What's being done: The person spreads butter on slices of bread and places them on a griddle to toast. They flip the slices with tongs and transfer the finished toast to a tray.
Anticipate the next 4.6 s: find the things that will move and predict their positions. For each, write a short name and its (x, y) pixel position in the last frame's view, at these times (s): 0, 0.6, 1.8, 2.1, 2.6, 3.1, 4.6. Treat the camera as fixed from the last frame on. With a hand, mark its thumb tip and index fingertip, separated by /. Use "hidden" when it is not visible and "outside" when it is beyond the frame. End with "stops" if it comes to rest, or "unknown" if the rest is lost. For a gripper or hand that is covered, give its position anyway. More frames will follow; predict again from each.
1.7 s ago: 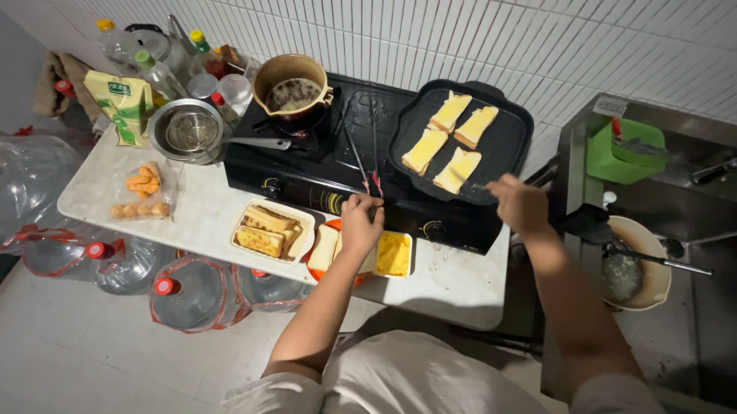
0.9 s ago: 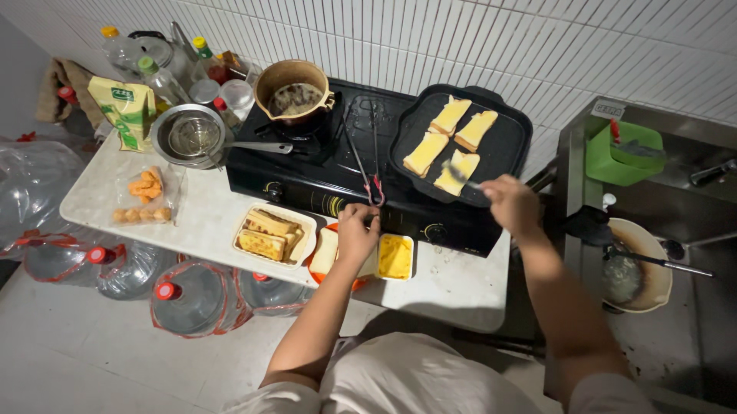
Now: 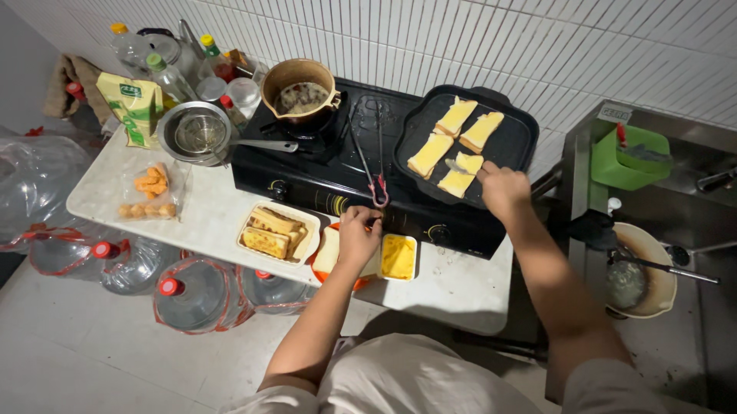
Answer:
metal spoon: (464, 171) (490, 169) (425, 263) stops
metal tongs with red grip: (371, 162) (371, 162) (371, 162) (371, 162) (364, 140) (412, 126) (515, 158)
white cigarette: hidden hidden hidden hidden (274, 257) (300, 237) (360, 232)
left hand: (378, 223)/(379, 215) (372, 221)/(372, 214) (348, 257)/(346, 247) (337, 258)/(335, 248) (283, 255)/(281, 245) (311, 235)/(311, 227) (372, 229)/(372, 221)
right hand: (492, 183)/(484, 177) (508, 173)/(502, 172) (434, 274)/(434, 269) (428, 249)/(431, 250) (363, 181)/(376, 159) (421, 171)/(439, 151) (533, 187)/(546, 169)

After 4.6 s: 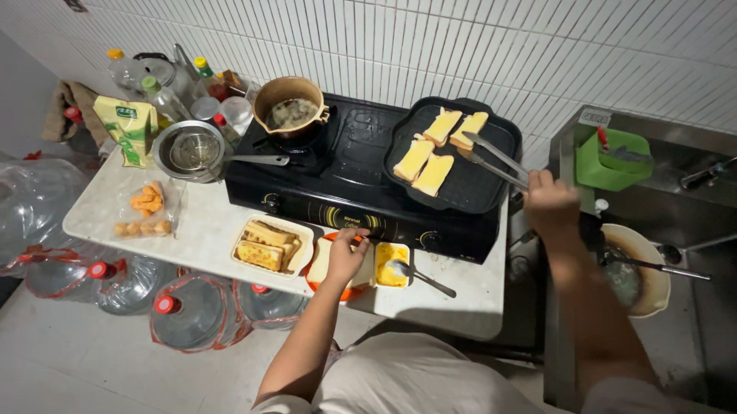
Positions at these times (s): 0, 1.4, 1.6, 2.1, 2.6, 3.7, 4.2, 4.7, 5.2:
metal tongs with red grip: (502, 166) (520, 139) (516, 159) (541, 155) (498, 141) (467, 136) (476, 131) (500, 141) (492, 142)
buttered bread slice: (469, 129) (482, 109) (472, 133) (485, 134) (477, 150) (445, 162) stops
buttered bread slice: (442, 125) (442, 125) (442, 125) (442, 125) (442, 125) (430, 115) (439, 110) (455, 136) (452, 139)
left hand: (367, 241)/(367, 233) (371, 248)/(371, 240) (373, 248)/(374, 240) (369, 252)/(368, 244) (368, 258)/(367, 248) (356, 259)/(355, 249) (358, 257)/(356, 249) (363, 262)/(363, 250) (364, 261)/(364, 251)
right hand: (524, 193)/(534, 175) (541, 168)/(552, 171) (536, 168)/(536, 184) (552, 169)/(579, 185) (515, 147)/(533, 140) (493, 163)/(500, 143) (498, 149)/(512, 146) (529, 147)/(555, 156) (511, 160)/(532, 156)

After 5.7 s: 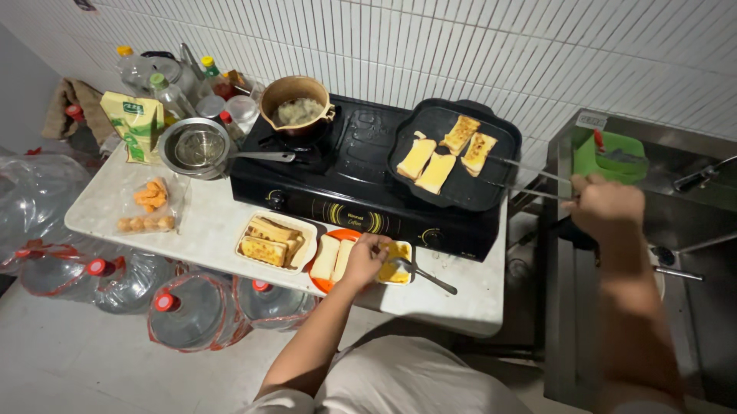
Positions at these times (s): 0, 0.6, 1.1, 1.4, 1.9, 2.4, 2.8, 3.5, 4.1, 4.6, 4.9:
metal tongs with red grip: (532, 181) (527, 155) (484, 184) (469, 188) (453, 180) (482, 176) (439, 178) (512, 191) (491, 199) (476, 192) (511, 174)
buttered bread slice: (435, 173) (435, 173) (435, 173) (421, 169) (417, 166) (421, 166) (420, 167) (442, 164) (442, 164) (435, 157) (468, 136)
right hand: (562, 207)/(579, 188) (541, 185)/(562, 172) (529, 203)/(526, 177) (510, 204)/(511, 187) (493, 200)/(489, 175) (517, 202)/(526, 176) (456, 202)/(471, 189) (549, 208)/(560, 221) (521, 204)/(521, 223) (500, 208)/(497, 225) (530, 207)/(550, 213)

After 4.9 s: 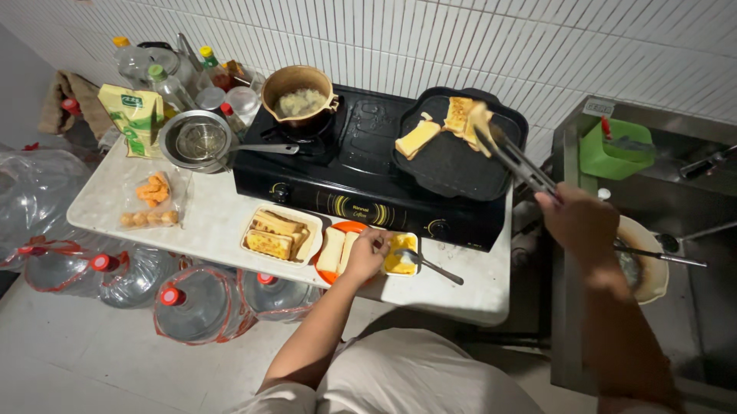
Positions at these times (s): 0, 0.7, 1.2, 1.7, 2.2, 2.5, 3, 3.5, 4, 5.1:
metal tongs with red grip: (519, 164) (490, 181) (467, 170) (449, 156) (471, 142) (476, 174) (486, 155) (493, 131) (489, 95) (516, 109)
buttered bread slice: (478, 127) (471, 180) stops
buttered bread slice: (417, 138) (417, 138) (417, 138) (415, 135) (424, 117) (433, 154) stops
left hand: (389, 244)/(391, 236) (390, 246)/(393, 236) (379, 245)/(380, 235) (369, 247)/(369, 237) (367, 243)/(365, 237) (375, 244)/(375, 235) (382, 245)/(384, 236) (378, 247)/(378, 239) (361, 254)/(360, 245) (367, 245)/(364, 239)
right hand: (539, 198)/(559, 203) (508, 203)/(529, 200) (484, 197)/(504, 188) (474, 186)/(481, 165) (501, 173)/(509, 179) (506, 192)/(511, 209) (501, 178)/(515, 183) (507, 151)/(524, 155) (511, 102)/(523, 97) (528, 119)/(547, 114)

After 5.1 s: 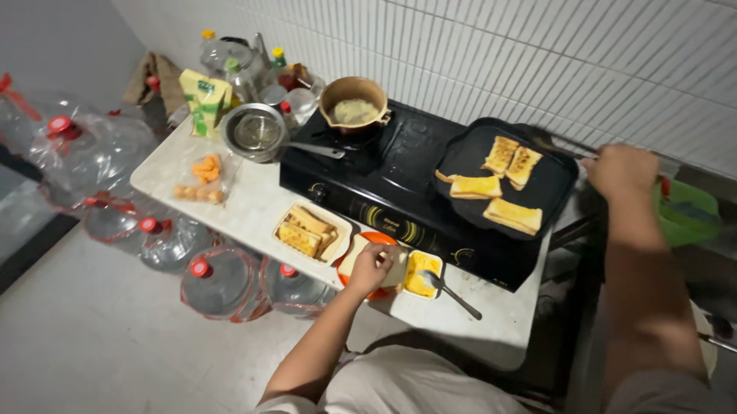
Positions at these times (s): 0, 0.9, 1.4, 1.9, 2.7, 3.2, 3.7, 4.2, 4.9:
metal tongs with red grip: (570, 151) (366, 189) (238, 170) (235, 166) (242, 145) (371, 124) (290, 119) (227, 159) (235, 157)
orange breaded nugget: hidden hidden hidden (202, 165) (191, 123) (340, 90) (321, 102) stops
white cigarette: hidden (288, 261) (218, 248) (211, 241) (219, 227) (246, 214) (232, 217) (204, 237) (204, 236)
left hand: (392, 258)/(390, 252) (295, 252)/(291, 246) (225, 239)/(225, 235) (218, 234)/(218, 231) (226, 221)/(227, 217) (255, 208)/(257, 205) (240, 213)/(242, 209) (211, 232)/(210, 226) (211, 230)/(212, 226)
right hand: (581, 163)/(603, 162) (396, 203)/(375, 221) (258, 186)/(268, 173) (251, 176)/(265, 167) (258, 160)/(272, 151) (379, 142)/(402, 143) (293, 136)/(316, 135) (239, 170)/(258, 168) (243, 168)/(260, 167)

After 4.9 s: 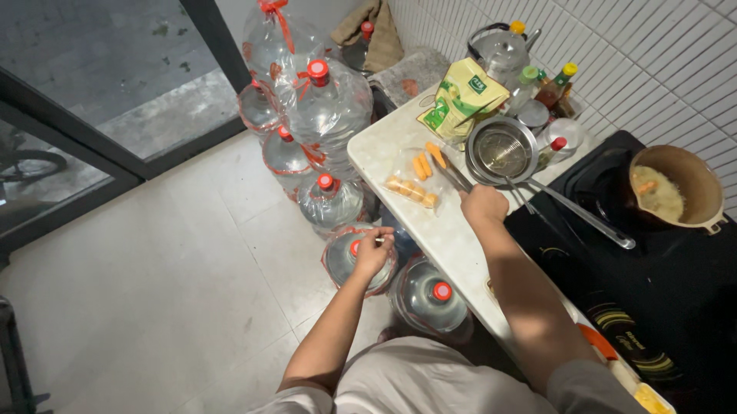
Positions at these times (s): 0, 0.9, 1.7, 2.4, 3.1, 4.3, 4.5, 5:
metal tongs with red grip: (455, 176) (488, 192) (490, 202) (469, 202) (516, 200) (473, 199) (472, 198) (447, 188)
orange breaded nugget: (435, 154) (456, 174) (445, 175) (447, 174) (493, 145) hidden hidden hidden
orange breaded nugget: hidden hidden hidden hidden (452, 185) (452, 185) (456, 183) (433, 167)
white cigarette: (380, 239) (419, 243) (416, 243) (405, 243) (418, 245) (396, 239) (386, 242) (390, 241)
left hand: (391, 237)/(391, 232) (431, 242)/(432, 237) (426, 245)/(428, 238) (415, 242)/(416, 236) (432, 245)/(433, 239) (408, 239)/(407, 232) stops
right hand: (459, 193)/(475, 198) (503, 213)/(521, 214) (500, 228)/(520, 233) (478, 225)/(491, 228) (529, 231)/(538, 236) (477, 219)/(495, 219) (482, 216)/(497, 221) (458, 208)/(474, 219)

